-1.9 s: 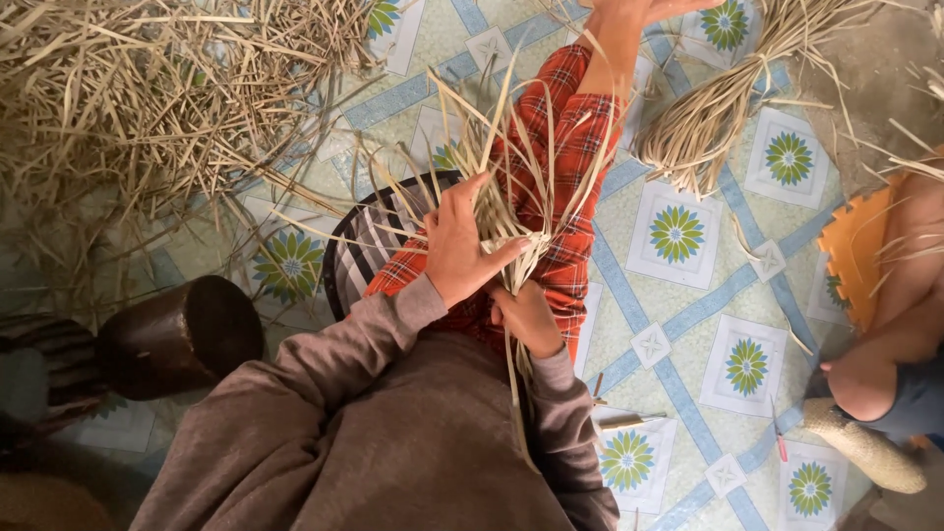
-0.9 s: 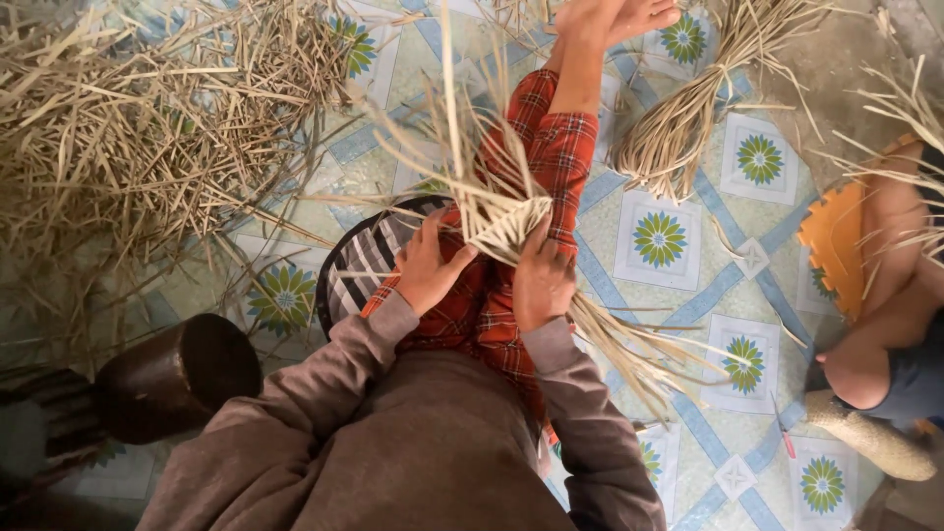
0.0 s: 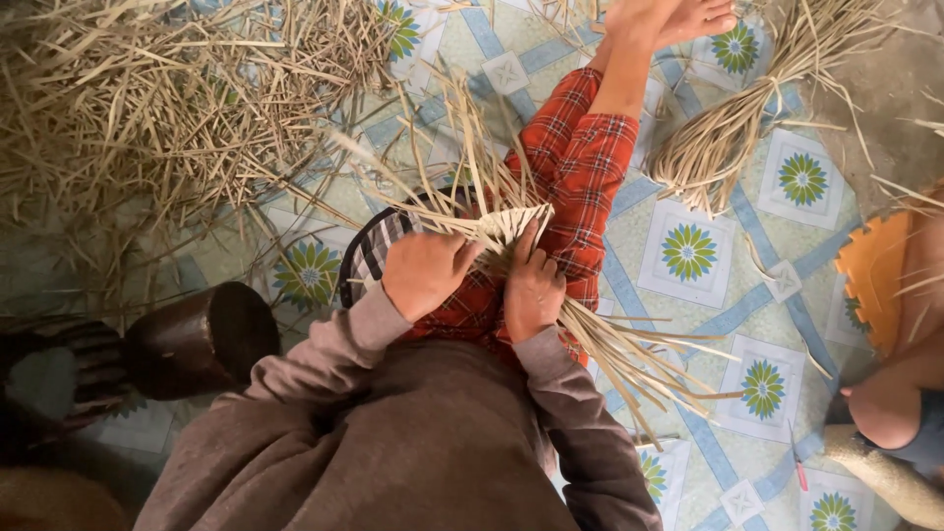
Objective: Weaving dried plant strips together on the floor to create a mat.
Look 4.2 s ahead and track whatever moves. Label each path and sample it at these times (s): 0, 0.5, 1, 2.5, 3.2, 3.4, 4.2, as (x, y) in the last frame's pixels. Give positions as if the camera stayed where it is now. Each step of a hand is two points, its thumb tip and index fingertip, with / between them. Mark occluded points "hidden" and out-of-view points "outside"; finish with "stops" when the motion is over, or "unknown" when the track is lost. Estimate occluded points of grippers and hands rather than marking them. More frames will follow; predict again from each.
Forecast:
partly woven piece of dried plant strips: (506, 230) (502, 234) (504, 235) (520, 222) (534, 239) (536, 243) (526, 244)
left hand: (476, 248)/(452, 257) (463, 207)/(469, 195) (491, 215)/(488, 195) (513, 206)/(496, 164) (485, 219)/(497, 211) (489, 217)/(501, 214) (518, 238)/(492, 243)
right hand: (533, 249)/(537, 219) (530, 258)/(531, 224) (528, 264)/(527, 227) (521, 253)/(536, 226) (516, 272)/(529, 283) (519, 275)/(527, 295) (506, 292)/(521, 291)

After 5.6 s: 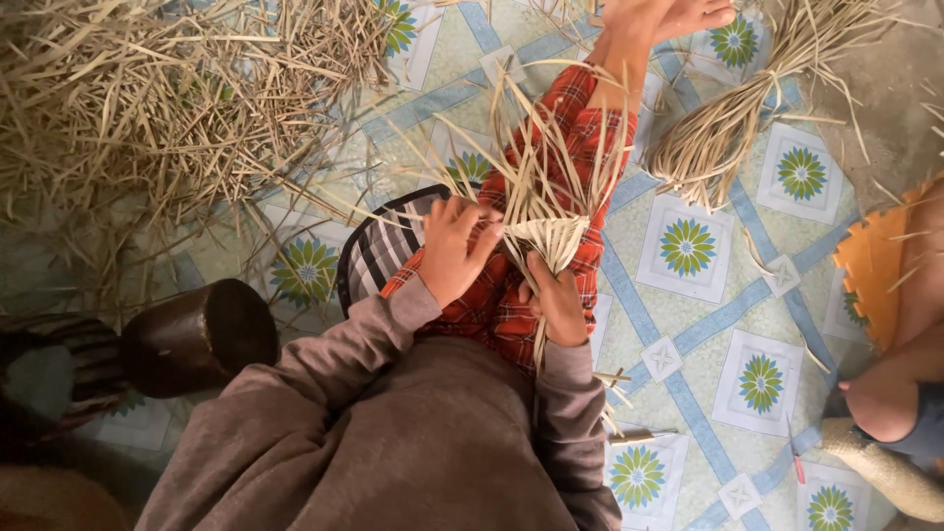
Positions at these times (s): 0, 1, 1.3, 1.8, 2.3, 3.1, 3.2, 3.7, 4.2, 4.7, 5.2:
partly woven piece of dried plant strips: (549, 239) (539, 240) (539, 240) (545, 246) (550, 270) (532, 276) (534, 276) (511, 257) (522, 262) (502, 250) (503, 259)
left hand: (502, 225)/(497, 219) (519, 230)/(493, 225) (529, 229)/(488, 230) (532, 231)/(505, 184) (542, 267)/(526, 279) (516, 258)/(478, 274) (518, 274)/(484, 278) (498, 248)/(470, 260) (505, 251)/(468, 242) (483, 250)/(474, 234) (492, 228)/(477, 232)
right hand: (534, 252)/(522, 297) (514, 259)/(509, 303) (510, 259)/(505, 304) (522, 277)/(527, 298) (532, 328)/(568, 298) (560, 357)/(589, 294) (544, 349)/(579, 281) (577, 323)/(562, 314) (526, 348)/(569, 256) (503, 298)/(530, 280) (482, 319)/(516, 283)

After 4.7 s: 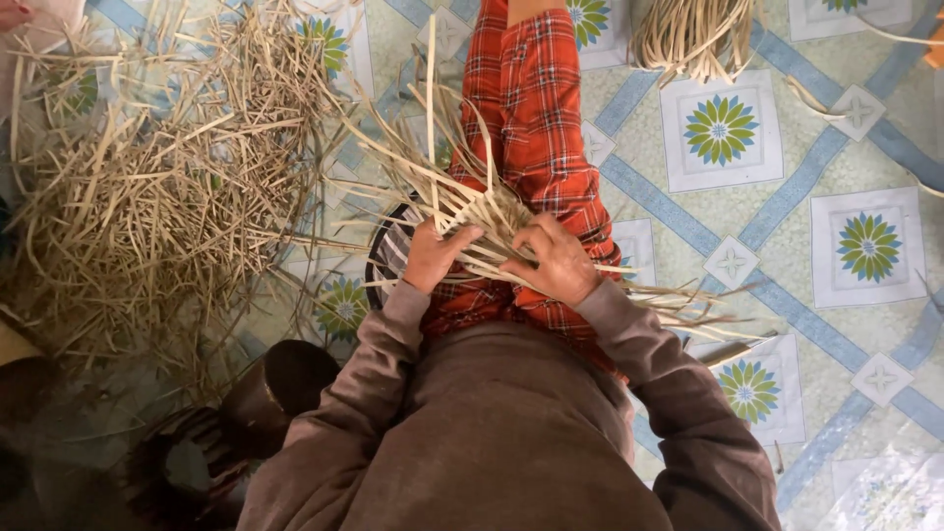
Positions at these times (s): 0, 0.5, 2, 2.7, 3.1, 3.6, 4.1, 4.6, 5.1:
partly woven piece of dried plant strips: (485, 218) (488, 227) (479, 199) (496, 201) (523, 194) (501, 194) stops
left hand: (468, 225)/(461, 210) (465, 201)/(460, 208) (460, 185)/(451, 175) (472, 179)/(465, 183) (497, 177)/(481, 171) (477, 166)/(464, 207) (453, 170)/(478, 182) (476, 192)/(478, 210) (437, 176)/(453, 184)
right hand: (498, 266)/(516, 240) (485, 294)/(506, 247) unknown

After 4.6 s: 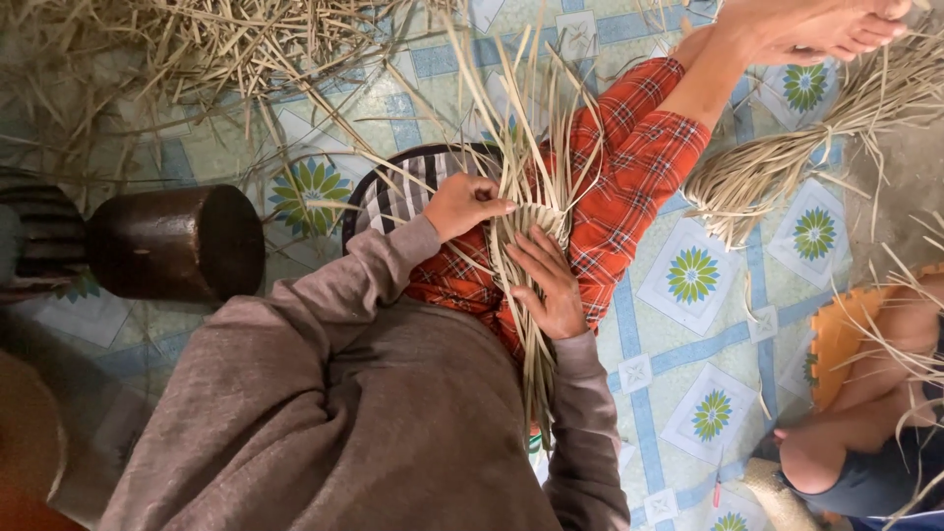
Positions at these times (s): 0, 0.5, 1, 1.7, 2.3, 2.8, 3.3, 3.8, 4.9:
partly woven piece of dried plant strips: (529, 226) (529, 227) (532, 225) (534, 225) (531, 225) (533, 225) (538, 226) (540, 226) (538, 255)
left hand: (513, 202)/(496, 215) (494, 159)/(492, 174) (501, 218)/(503, 208) (506, 209)/(500, 208) (504, 185)/(491, 205) (509, 191)/(498, 206) (523, 203)/(498, 207) (539, 205)/(510, 184) (558, 237)/(546, 227)
right hand: (510, 278)/(506, 245) (509, 273)/(504, 243) (507, 282)/(513, 244) (515, 271)/(514, 239) (514, 270)/(510, 239) (514, 270)/(510, 240) (513, 270)/(510, 240) (509, 271)/(508, 240) (478, 316)/(556, 270)

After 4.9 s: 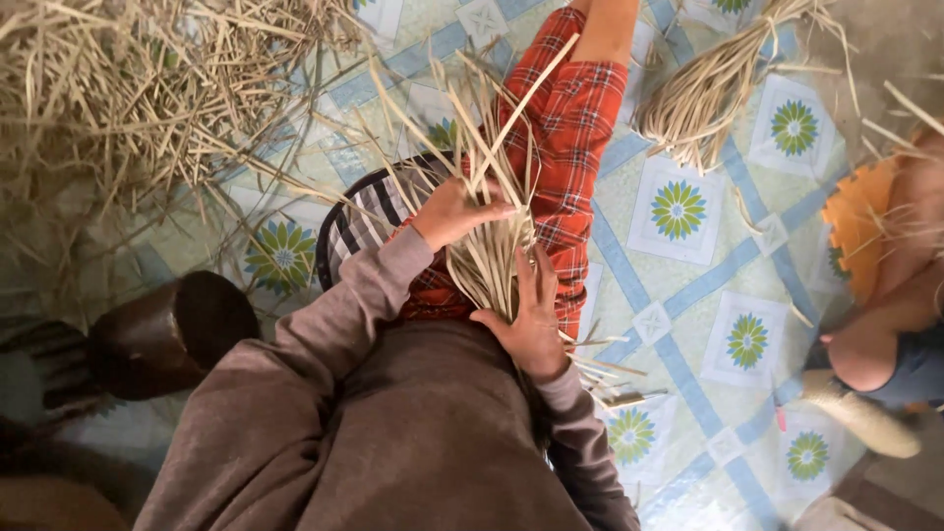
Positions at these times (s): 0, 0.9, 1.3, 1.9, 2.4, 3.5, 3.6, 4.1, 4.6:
partly woven piece of dried plant strips: (501, 236) (513, 253) (507, 239) (510, 234) (520, 243) (500, 243) (501, 241) (502, 235) (476, 223)
left hand: (514, 211)/(503, 205) (484, 231)/(474, 221) (471, 200)/(454, 200) (459, 218)/(446, 239) (498, 209)/(502, 222) (537, 237)/(507, 213) (533, 224)/(502, 216) (526, 187)/(522, 200) (486, 164)/(460, 185)
right hand: (466, 314)/(522, 244) (478, 331)/(561, 272) (504, 292)/(535, 263) (513, 288)/(533, 253) (514, 300)/(564, 242) (506, 283)/(511, 243) (504, 285)/(515, 244) (514, 310)/(542, 250) (560, 311)/(556, 271)

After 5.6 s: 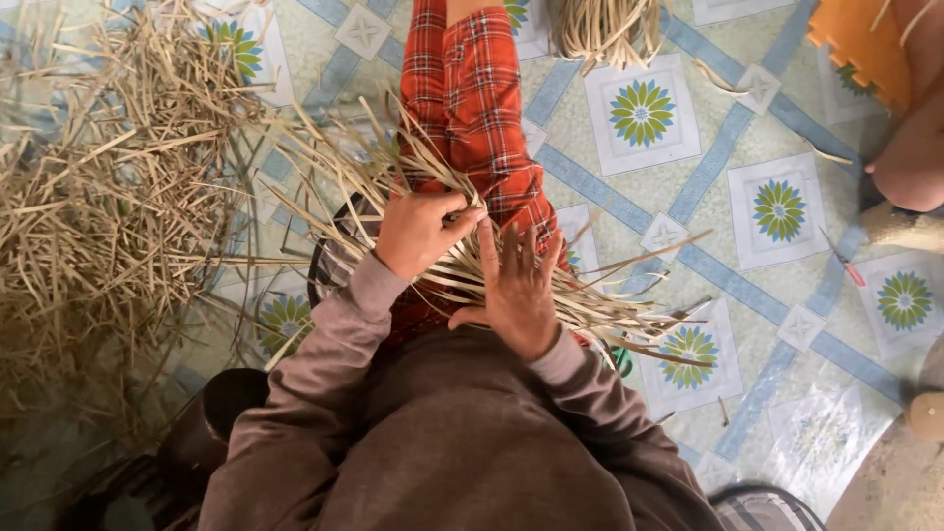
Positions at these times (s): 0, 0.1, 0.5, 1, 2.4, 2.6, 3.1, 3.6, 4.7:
left hand: (479, 210)/(456, 222) (481, 214)/(457, 220) (482, 209)/(454, 224) (465, 188)/(441, 218) (423, 257)/(399, 276) (432, 269)/(419, 262) (416, 251)/(421, 239) (414, 249)/(420, 260) (440, 224)/(428, 221)
right hand: (445, 322)/(486, 214) (451, 327)/(486, 219) (492, 262)/(497, 213) (500, 253)/(493, 217) (506, 260)/(503, 208) (496, 268)/(502, 210) (489, 272)/(504, 210) stops

